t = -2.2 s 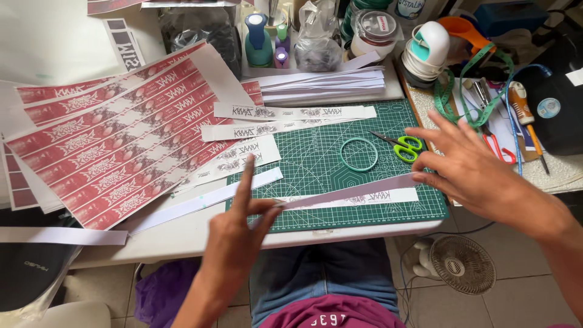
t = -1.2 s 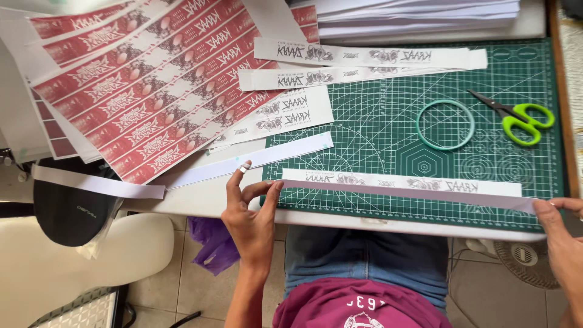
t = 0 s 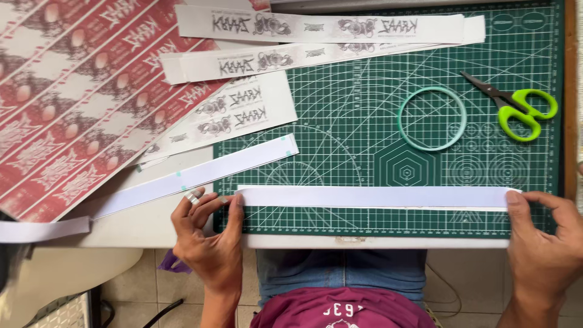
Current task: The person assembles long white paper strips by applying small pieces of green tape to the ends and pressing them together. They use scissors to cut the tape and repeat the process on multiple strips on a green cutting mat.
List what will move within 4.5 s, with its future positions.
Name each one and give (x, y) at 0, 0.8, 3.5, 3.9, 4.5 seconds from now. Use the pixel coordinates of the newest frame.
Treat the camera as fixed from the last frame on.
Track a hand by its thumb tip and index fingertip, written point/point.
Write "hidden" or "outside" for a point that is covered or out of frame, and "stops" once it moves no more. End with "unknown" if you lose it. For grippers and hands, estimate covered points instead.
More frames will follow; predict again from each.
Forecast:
long white ribbon strip: (375, 197) (359, 204) (384, 195) (384, 201) (361, 201)
left hand: (236, 198)/(200, 188) (225, 206)/(185, 207) (238, 194)/(212, 186) (236, 194)/(210, 187) (223, 201)/(196, 201)

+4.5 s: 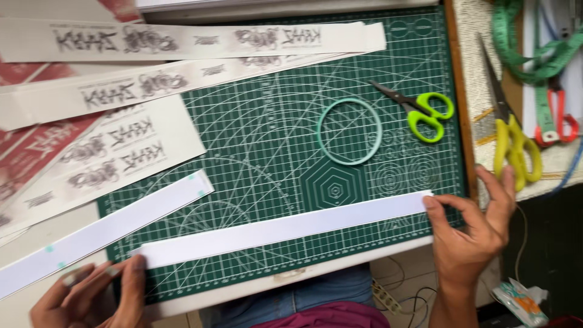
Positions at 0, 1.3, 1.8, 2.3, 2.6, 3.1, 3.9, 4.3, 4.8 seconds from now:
long white ribbon strip: (293, 226) (311, 215) (300, 220) (313, 214) (303, 219) (296, 221) (291, 218) stops
left hand: (130, 258)/(89, 269) (138, 252)/(99, 253) (137, 250)/(102, 253) (138, 249)/(100, 253) (137, 251)/(102, 253) (138, 252)/(88, 260) (280, 275)/(256, 270) (347, 283)/(334, 254) (347, 275)/(330, 242)

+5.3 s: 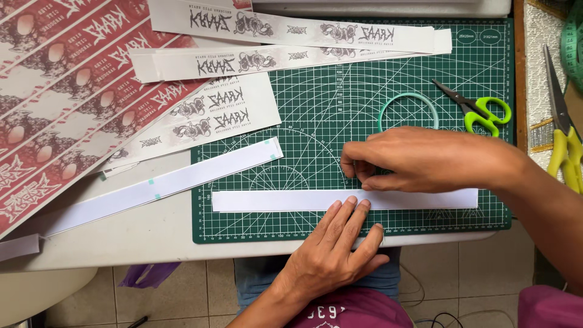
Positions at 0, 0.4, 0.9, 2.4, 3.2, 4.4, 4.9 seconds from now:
left hand: (388, 257)/(377, 226) (389, 254)/(376, 224) (389, 254)/(377, 223) (389, 253)/(377, 219) (386, 255)/(374, 223) (385, 275)/(386, 232) (420, 291)/(420, 224)
right hand: (358, 191)/(355, 174) (355, 195)/(344, 178) (351, 186)/(339, 173) (364, 189)/(347, 167) (388, 213)/(361, 193) (442, 210)/(455, 194) (515, 202)/(518, 179)

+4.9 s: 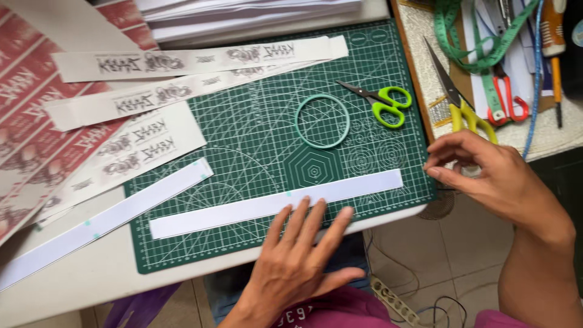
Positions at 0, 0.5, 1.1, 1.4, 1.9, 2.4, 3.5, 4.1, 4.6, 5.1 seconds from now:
left hand: (363, 273)/(347, 210) (414, 264)/(421, 202) (416, 266)/(423, 204) (417, 269)/(425, 204) (416, 265)/(425, 203) (415, 265)/(426, 204) (416, 263)/(430, 202) (414, 262)/(424, 200) stops
right hand: (433, 173)/(433, 152) (406, 173)/(397, 149) (394, 174)/(387, 159) (383, 168)/(374, 156) (383, 170)/(371, 157) (390, 166)/(376, 156) (420, 202)/(401, 176) (418, 198)/(396, 174) (423, 190)/(400, 175) (419, 193)/(399, 175)

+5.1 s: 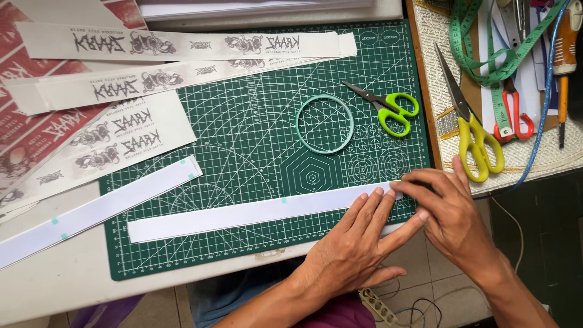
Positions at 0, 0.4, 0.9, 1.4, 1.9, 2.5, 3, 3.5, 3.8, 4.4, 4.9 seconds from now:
left hand: (407, 275)/(423, 214) (411, 279)/(415, 212) (369, 325)/(354, 246) outside/(250, 266) (294, 299)/(253, 245) (186, 265)/(147, 222) (181, 286)/(161, 230) (184, 288)/(164, 233) (184, 290)/(166, 233) (188, 297)/(175, 234) (193, 278)/(167, 227)
right hand: (416, 205)/(397, 185) (412, 217)/(398, 186) (428, 195)/(423, 167) (319, 245)/(316, 225) (277, 256)/(284, 231) (201, 215)/(184, 197) (215, 241)/(191, 217) (219, 243)/(196, 220) (221, 244)/(198, 220) (223, 244)/(199, 220) (195, 218)/(190, 191)

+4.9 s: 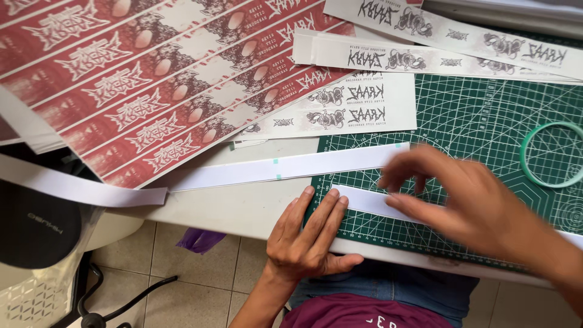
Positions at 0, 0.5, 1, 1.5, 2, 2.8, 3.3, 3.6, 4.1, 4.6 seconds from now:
left hand: (367, 256)/(342, 198) (369, 253)/(343, 196) (375, 266)/(343, 197) (384, 283)/(339, 199) (382, 281)/(338, 202) (385, 291)/(337, 198) (382, 297)/(337, 200) (382, 295)/(336, 198) (382, 294)/(337, 200) (356, 289)/(326, 204)
right hand: (392, 203)/(388, 176) (338, 180)/(335, 158) (339, 180)/(335, 157) (343, 180)/(333, 158) (343, 180)/(334, 160) (368, 207)/(345, 188) (367, 202)/(345, 188) (365, 202)/(344, 186) (379, 204)/(354, 181) (369, 212)/(344, 188)

